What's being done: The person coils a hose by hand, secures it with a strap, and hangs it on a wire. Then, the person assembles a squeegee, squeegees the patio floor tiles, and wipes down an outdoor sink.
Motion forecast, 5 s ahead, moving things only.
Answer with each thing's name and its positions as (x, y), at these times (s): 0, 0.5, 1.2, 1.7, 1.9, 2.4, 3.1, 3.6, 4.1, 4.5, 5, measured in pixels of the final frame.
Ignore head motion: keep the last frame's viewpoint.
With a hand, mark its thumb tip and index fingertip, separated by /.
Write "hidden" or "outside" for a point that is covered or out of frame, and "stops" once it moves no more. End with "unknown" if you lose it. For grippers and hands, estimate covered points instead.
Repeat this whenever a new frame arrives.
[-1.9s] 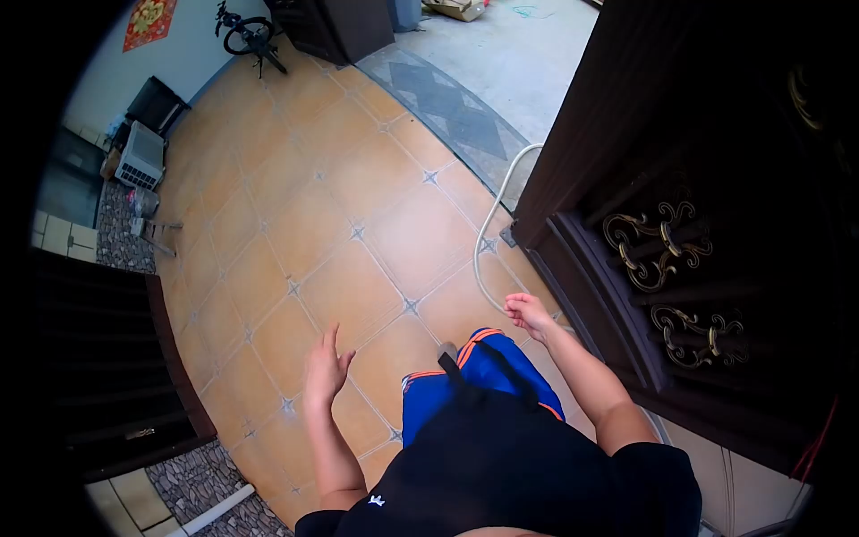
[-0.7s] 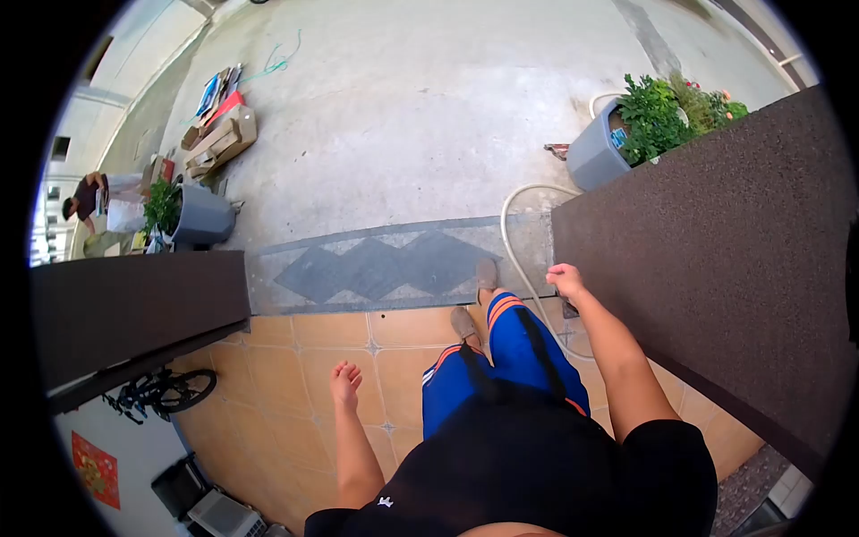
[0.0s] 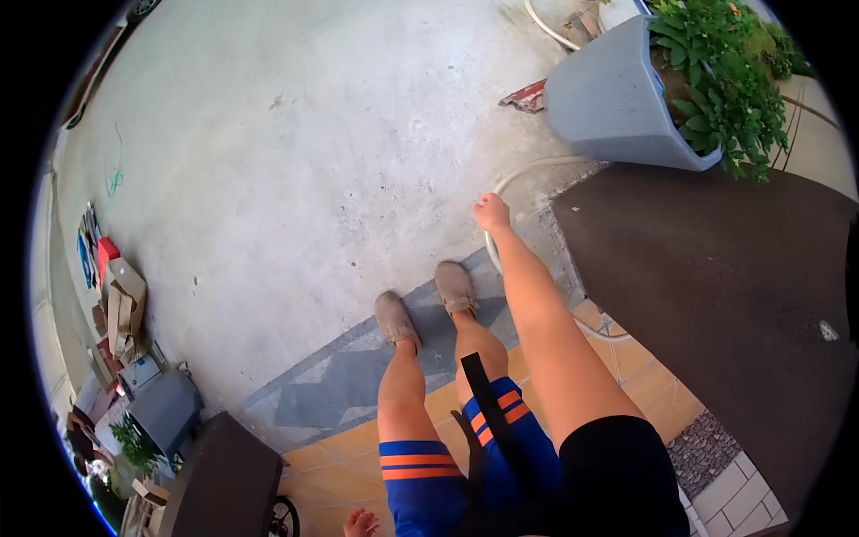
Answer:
translucent white hose: (493, 252) (506, 204) (600, 271) (641, 267) (640, 226) (657, 237) (684, 136) (566, 39) (414, 197) (329, 239) (310, 410)
left hand: (366, 514)/(360, 505) (320, 468)/(316, 461) (241, 412)/(243, 390) unknown
right hand: (475, 205)/(485, 197) (489, 210)/(501, 208) (684, 360)/(691, 340) (806, 341)/(806, 316) (822, 256)/(817, 231) (833, 200)/(833, 210) unknown

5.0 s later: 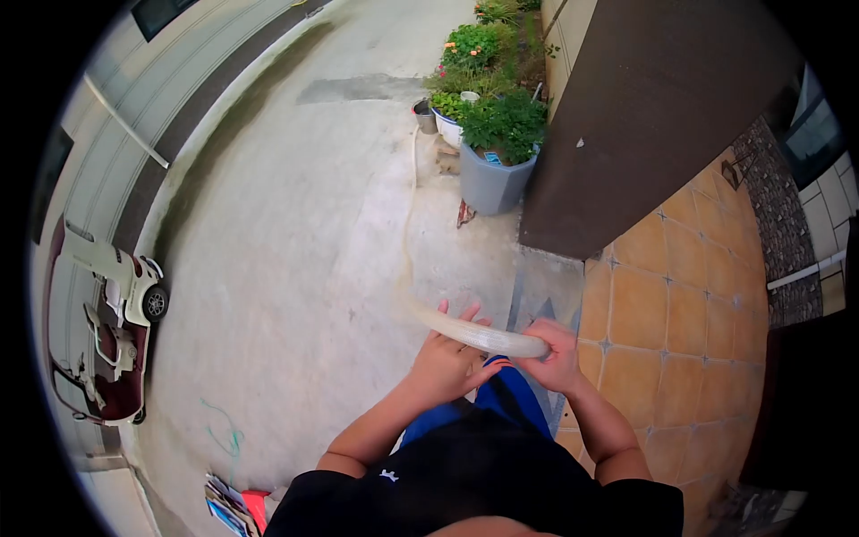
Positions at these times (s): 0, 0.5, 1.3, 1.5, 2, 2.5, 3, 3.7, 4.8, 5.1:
translucent white hose: (490, 340) (628, 397) (670, 344) (675, 346) (716, 346) (675, 327) (669, 347) (619, 343) (764, 342) (681, 361)
left hand: (491, 375)/(491, 346) (538, 358)/(542, 343) (665, 375)/(660, 370) (731, 339)/(722, 331) (773, 370)/(773, 361) (614, 331)/(596, 347) (545, 303)/(555, 304) (611, 292)/(599, 282) (814, 304)/(801, 243) (848, 277)/(835, 239)
right hand: (516, 353)/(525, 342) (704, 433)/(713, 423) (728, 339)/(732, 332) (701, 364)/(704, 352) (695, 335)/(691, 333) (723, 335)/(713, 330) (773, 372)/(764, 369) (645, 358)/(644, 356) (601, 314)/(628, 298) (619, 314)/(628, 308)

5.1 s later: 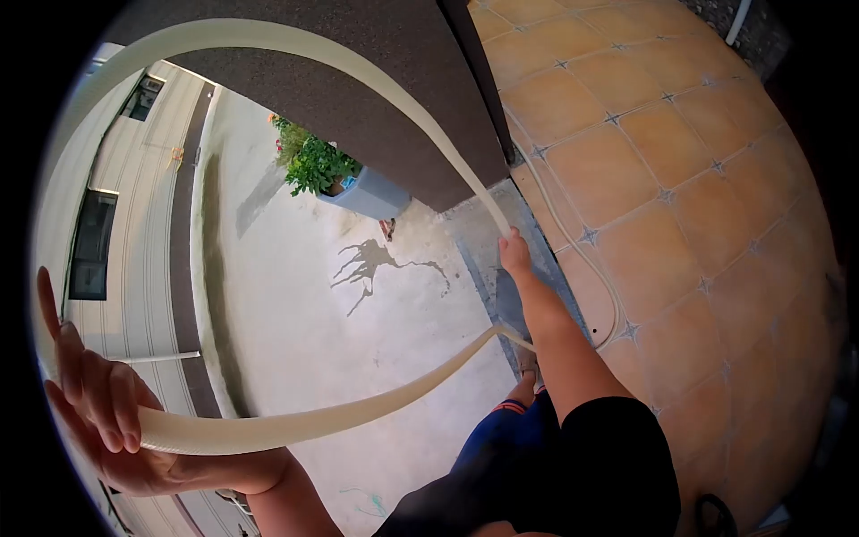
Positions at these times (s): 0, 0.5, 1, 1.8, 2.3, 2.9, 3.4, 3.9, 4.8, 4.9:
translucent white hose: (268, 431) (447, 272) (577, 240) (819, 413) hidden hidden (820, 132) (740, 101) (825, 164) (790, 132)
right hand: (501, 244)/(512, 227) (587, 316)/(592, 305) (581, 370)/(609, 327) unknown

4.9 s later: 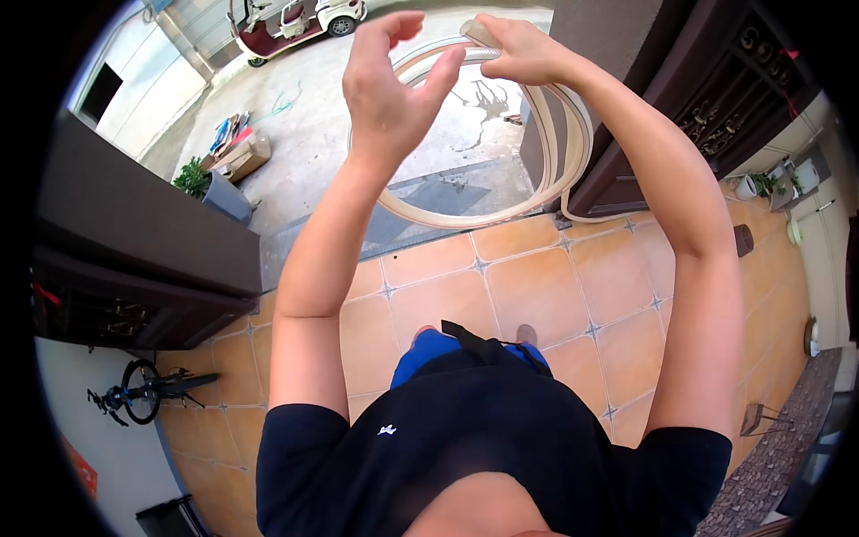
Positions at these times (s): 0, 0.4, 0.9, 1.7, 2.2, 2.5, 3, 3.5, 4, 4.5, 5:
translucent white hose: (476, 219) (605, 112) (662, 211) (757, 326) (815, 359) (822, 360) (820, 251) (812, 228) (824, 272) (830, 247) (840, 233)
left hand: (477, 68)/(433, 11) (657, 147)/(609, 110) (654, 152)/(647, 140) unknown
right hand: (488, 65)/(476, 31) (537, 64)/(529, 41) (673, 213)/(662, 178) (701, 276)/(696, 275) (749, 274)/(748, 268) (781, 254)/(781, 251) (788, 243)/(788, 243) (791, 258)/(791, 258) (819, 258)/(820, 257) (817, 242)/(818, 237) (777, 235)/(775, 234)

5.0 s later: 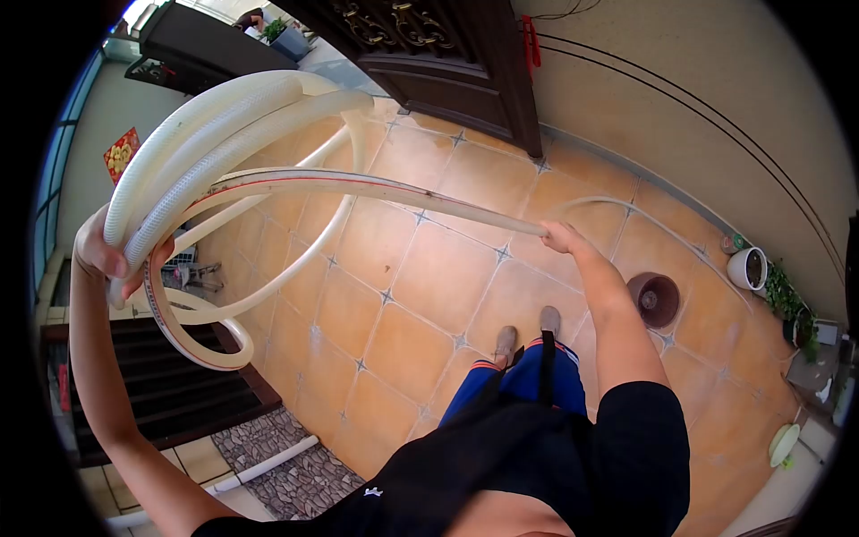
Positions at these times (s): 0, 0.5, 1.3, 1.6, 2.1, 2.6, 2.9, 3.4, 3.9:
translucent white hose: (215, 148) (274, 235) (404, 231) (456, 211) (583, 206) (639, 282) (587, 323) (581, 325) (585, 295)
left hand: (130, 263)/(180, 209) (256, 267)/(281, 248) (385, 272)/(412, 251) (429, 243)/(463, 210) (569, 234)/(606, 210) (652, 257)/(672, 227) (570, 218)/(602, 189) (587, 225)/(621, 198) (607, 245)/(649, 199)
right hand: (548, 235)/(544, 230) (673, 107)/(663, 100) (565, 155)/(576, 152) (498, 169)/(507, 167) (623, 173)/(627, 164) (707, 263)/(711, 241) (796, 274)/(797, 250) (775, 285)/(783, 288) (677, 180)/(671, 146)

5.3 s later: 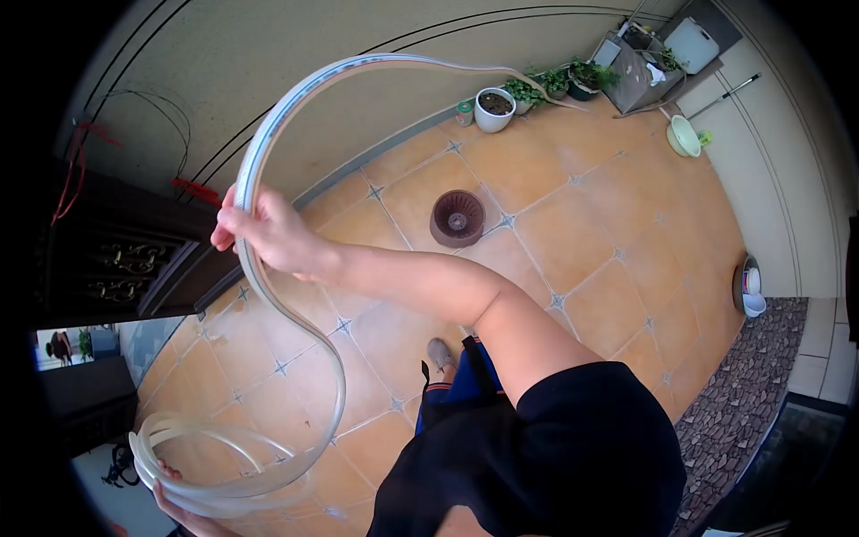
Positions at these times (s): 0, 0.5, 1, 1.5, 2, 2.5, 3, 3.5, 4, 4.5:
translucent white hose: (248, 486) (261, 418) (281, 426) (238, 466) (203, 487) (228, 450) (267, 387) (260, 368) (247, 374) (227, 369)
left hand: (161, 481)/(157, 462) (197, 394)/(197, 354) (206, 367)/(216, 331) (169, 428)/(169, 389) (158, 485)/(151, 445) (203, 448)/(198, 413) (225, 388)/(230, 342) (215, 372)/(213, 325) (198, 399)/(182, 345) (122, 412)/(108, 372)
right hand: (228, 212)/(232, 210) (331, 194)/(354, 180) (344, 187)/(315, 155) (145, 126)/(123, 130) (378, 299)/(383, 283) (213, 328)/(215, 328) (195, 289)/(202, 289) (361, 341)/(342, 324) (310, 371)/(302, 354) (349, 303)/(349, 295)

